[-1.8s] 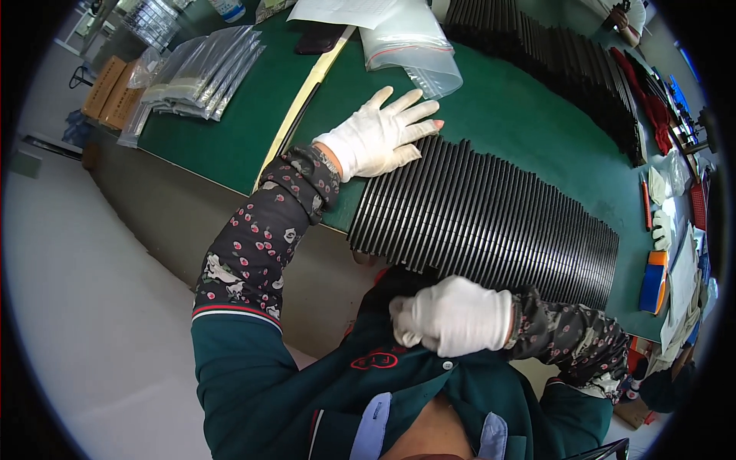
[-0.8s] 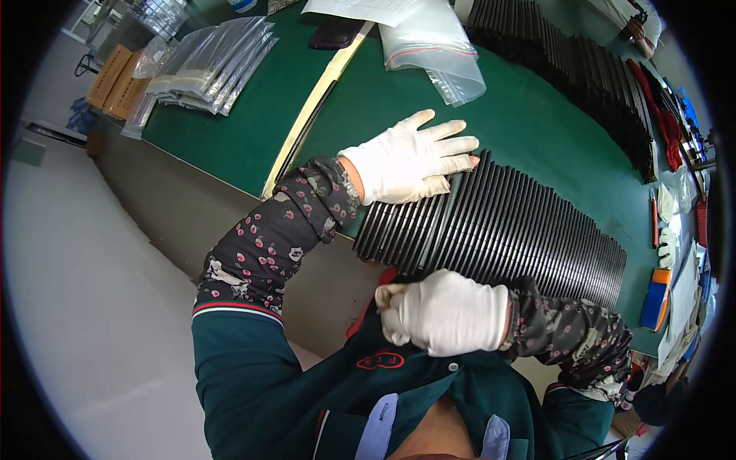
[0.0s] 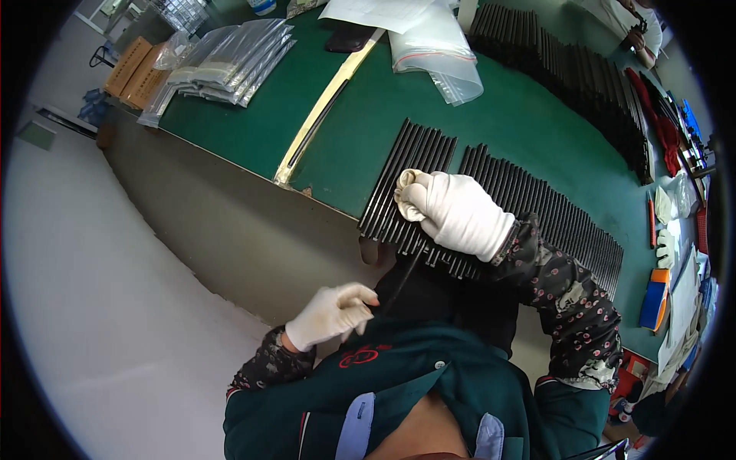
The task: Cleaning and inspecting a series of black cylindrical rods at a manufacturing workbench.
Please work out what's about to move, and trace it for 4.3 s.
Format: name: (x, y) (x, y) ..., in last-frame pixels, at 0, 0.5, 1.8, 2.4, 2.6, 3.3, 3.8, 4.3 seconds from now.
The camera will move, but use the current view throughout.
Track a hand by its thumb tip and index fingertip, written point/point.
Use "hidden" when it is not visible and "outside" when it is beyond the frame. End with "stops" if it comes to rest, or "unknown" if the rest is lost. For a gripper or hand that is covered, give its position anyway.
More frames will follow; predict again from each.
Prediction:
stained white wiping cloth: (407, 193) (503, 146) (443, 175) (442, 165) (397, 200) (368, 275) (491, 206) (388, 290)
row of black rods: (489, 207) (489, 207) (485, 218) (477, 233) (491, 213) (490, 217) (479, 218) (484, 216)
single black rod: (408, 273) (437, 210) hidden hidden hidden hidden hidden hidden
left hand: (373, 308)/(373, 301) (411, 266)/(411, 280) (450, 287)/(468, 272) (435, 169)/(462, 141) (440, 172)/(467, 144) (442, 172)/(467, 143) (424, 197)/(458, 167) (438, 197)/(469, 169)
right hand: (421, 211)/(410, 196) (509, 155)/(500, 149) (453, 187)/(445, 182) (451, 187)/(444, 169) (401, 227)/(396, 214) (387, 282)/(372, 269) (501, 239)/(487, 205) (408, 299)/(399, 284)

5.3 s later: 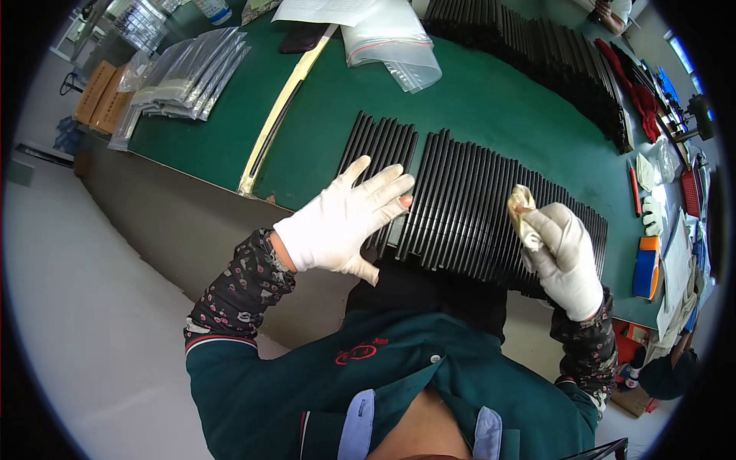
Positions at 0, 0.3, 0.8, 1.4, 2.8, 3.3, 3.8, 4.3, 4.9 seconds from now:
stained white wiping cloth: (522, 215) (528, 207) (524, 203) (438, 127) (438, 183) (514, 118) (573, 181) (478, 225) (603, 186)
row of black rods: (466, 207) (471, 210) (467, 210) (450, 209) (456, 225) (459, 211) (475, 219) (458, 212) (478, 219)
left hand: (384, 277)/(414, 193) (395, 288)/(428, 211) (415, 276)/(437, 217) (414, 312)/(456, 272) (444, 331)/(488, 299) (451, 328)/(494, 294) (486, 323)/(527, 290) (483, 336)/(524, 312) (534, 344)/(574, 313)
right hand: (525, 248)/(520, 215) (532, 235)/(528, 206) (528, 233)/(526, 202) (441, 156)/(432, 152) (460, 186)/(451, 182) (519, 124)/(513, 117) (569, 188)/(566, 183) (498, 225)/(492, 220) (604, 191)/(605, 174)

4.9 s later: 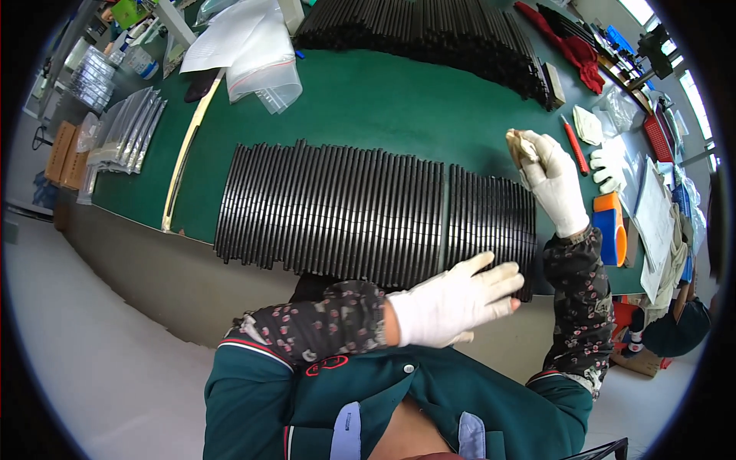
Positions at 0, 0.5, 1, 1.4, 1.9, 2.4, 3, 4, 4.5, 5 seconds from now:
stained white wiping cloth: (520, 149) (428, 256) (462, 129) (583, 195) (481, 333) (478, 271) (438, 346) (373, 244) (355, 199) (311, 327)
row of black rods: (375, 216) (381, 220) (386, 222) (412, 224) (403, 226) (395, 225) (390, 220) (372, 220) (366, 222) (377, 219)
left hand: (467, 339)/(510, 299) (449, 348)/(490, 307) (445, 347)/(490, 309) (482, 260)/(523, 235) (504, 239)/(518, 223) (508, 236)/(522, 220) (517, 234)/(533, 211) (456, 204)/(477, 172) (365, 188)/(393, 149) (382, 192)/(406, 151)
right hand: (523, 155)/(519, 136) (442, 251)/(432, 249) (464, 146)/(455, 126) (579, 190)/(584, 172) (495, 334)/(491, 327) (475, 303)/(478, 294) (447, 354)/(441, 347) (374, 262)/(367, 248) (364, 214)/(357, 205) (319, 344)/(308, 334)

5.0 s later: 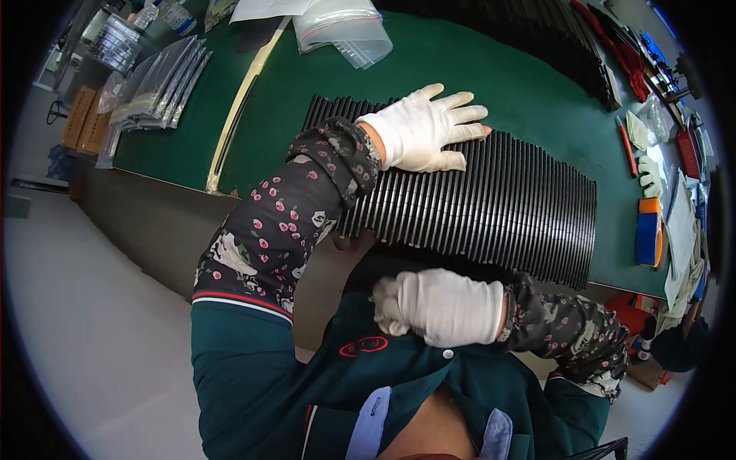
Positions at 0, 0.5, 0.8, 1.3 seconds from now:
stained white wiping cloth: (386, 306) (392, 254) (353, 240) (293, 256)
row of black rods: (451, 193) (447, 189) (437, 183) (430, 185)
left hand: (459, 166)/(484, 128) (444, 150)/(473, 103) (390, 151)/(419, 110) (389, 154)/(413, 113)
right hand: (396, 324)/(383, 313) (404, 267)/(384, 256) (362, 273)/(350, 265) (316, 268)/(290, 259)

